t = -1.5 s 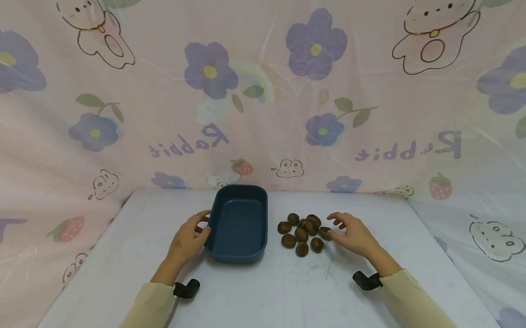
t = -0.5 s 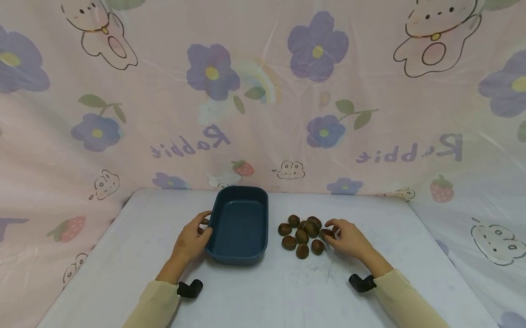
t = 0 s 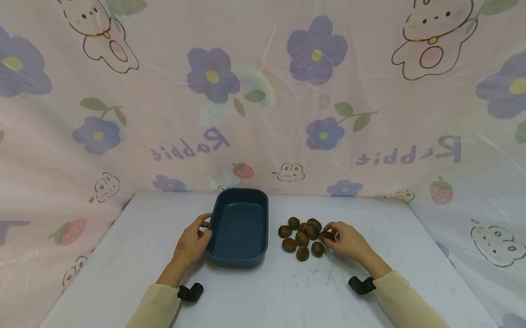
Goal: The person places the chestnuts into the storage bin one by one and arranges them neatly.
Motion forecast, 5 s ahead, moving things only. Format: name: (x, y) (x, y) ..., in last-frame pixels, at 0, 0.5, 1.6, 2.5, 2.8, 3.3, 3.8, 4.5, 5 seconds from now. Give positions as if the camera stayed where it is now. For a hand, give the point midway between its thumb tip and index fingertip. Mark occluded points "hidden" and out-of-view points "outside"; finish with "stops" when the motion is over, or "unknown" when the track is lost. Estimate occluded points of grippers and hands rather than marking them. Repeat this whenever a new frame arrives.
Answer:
brown chestnut: (326, 237) (327, 237) (308, 227) (286, 221) (277, 222) (264, 226) (254, 229) (243, 229) (239, 233)
right hand: (328, 238) (329, 239) (308, 229) (286, 224) (278, 225) (264, 229) (253, 232) (243, 233) (238, 237)

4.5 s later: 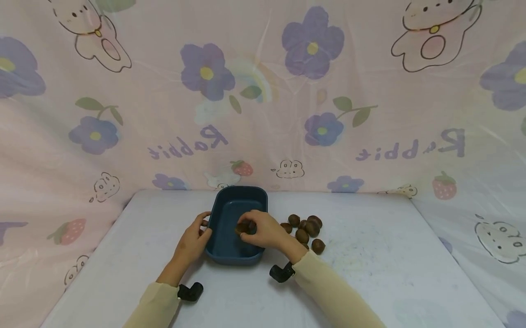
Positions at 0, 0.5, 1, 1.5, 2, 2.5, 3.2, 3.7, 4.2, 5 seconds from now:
brown chestnut: (242, 228) (238, 232) (238, 235) (239, 238) stops
right hand: (241, 232) (237, 235) (237, 239) (239, 242) (240, 243) (239, 243) (247, 231) (260, 228) (280, 227) (309, 234)

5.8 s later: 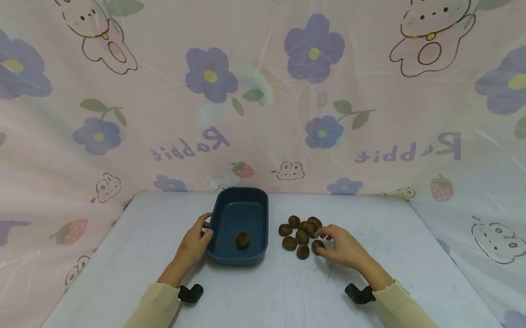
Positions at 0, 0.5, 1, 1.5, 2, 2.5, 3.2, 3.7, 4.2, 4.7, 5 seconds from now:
brown chestnut: (318, 246) (318, 246) (317, 246) (318, 246) (317, 242) (310, 235) (297, 230) (289, 227) (275, 228) (264, 229) (259, 229)
right hand: (319, 246) (320, 248) (319, 249) (319, 248) (318, 246) (310, 239) (294, 233) (288, 231) (275, 230) (263, 230) (258, 232)

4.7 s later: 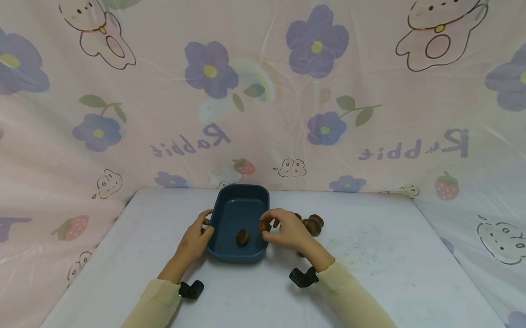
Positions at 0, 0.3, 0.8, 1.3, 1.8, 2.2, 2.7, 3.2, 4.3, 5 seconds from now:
brown chestnut: (265, 227) (260, 227) (254, 229) (253, 232) (252, 233) (250, 234) (250, 236) stops
right hand: (264, 228) (259, 230) (254, 231) (253, 234) (252, 235) (250, 237) (250, 238) (251, 238) (264, 228) (290, 234)

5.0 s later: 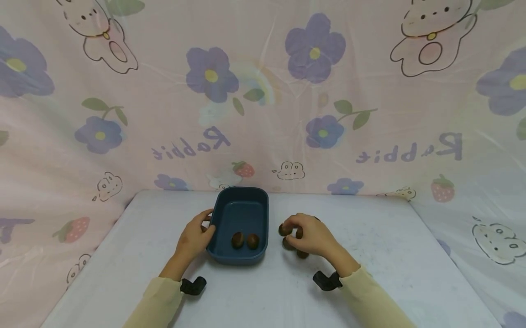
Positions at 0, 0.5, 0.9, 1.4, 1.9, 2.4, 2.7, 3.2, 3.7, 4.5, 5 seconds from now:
brown chestnut: (302, 254) (302, 254) (302, 254) (302, 249) (302, 250) (301, 251) (301, 252) (301, 252) (293, 251) (271, 232) (260, 227)
right hand: (289, 235) (302, 246) (305, 250) (305, 253) (305, 253) (305, 253) (304, 254) (304, 255) (296, 254) (272, 233) (261, 229)

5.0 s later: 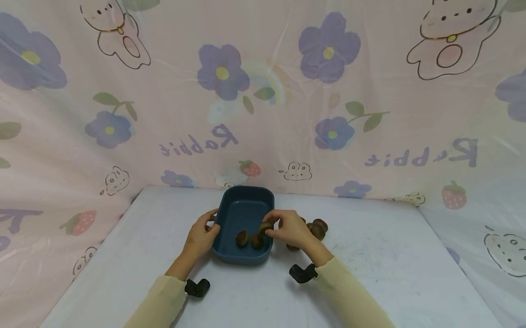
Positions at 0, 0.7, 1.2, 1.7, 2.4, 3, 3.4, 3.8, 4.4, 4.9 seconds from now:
right hand: (267, 230) (260, 227) (259, 228) (261, 230) (261, 231) (261, 230) (260, 228) (264, 225) (276, 228) (286, 237)

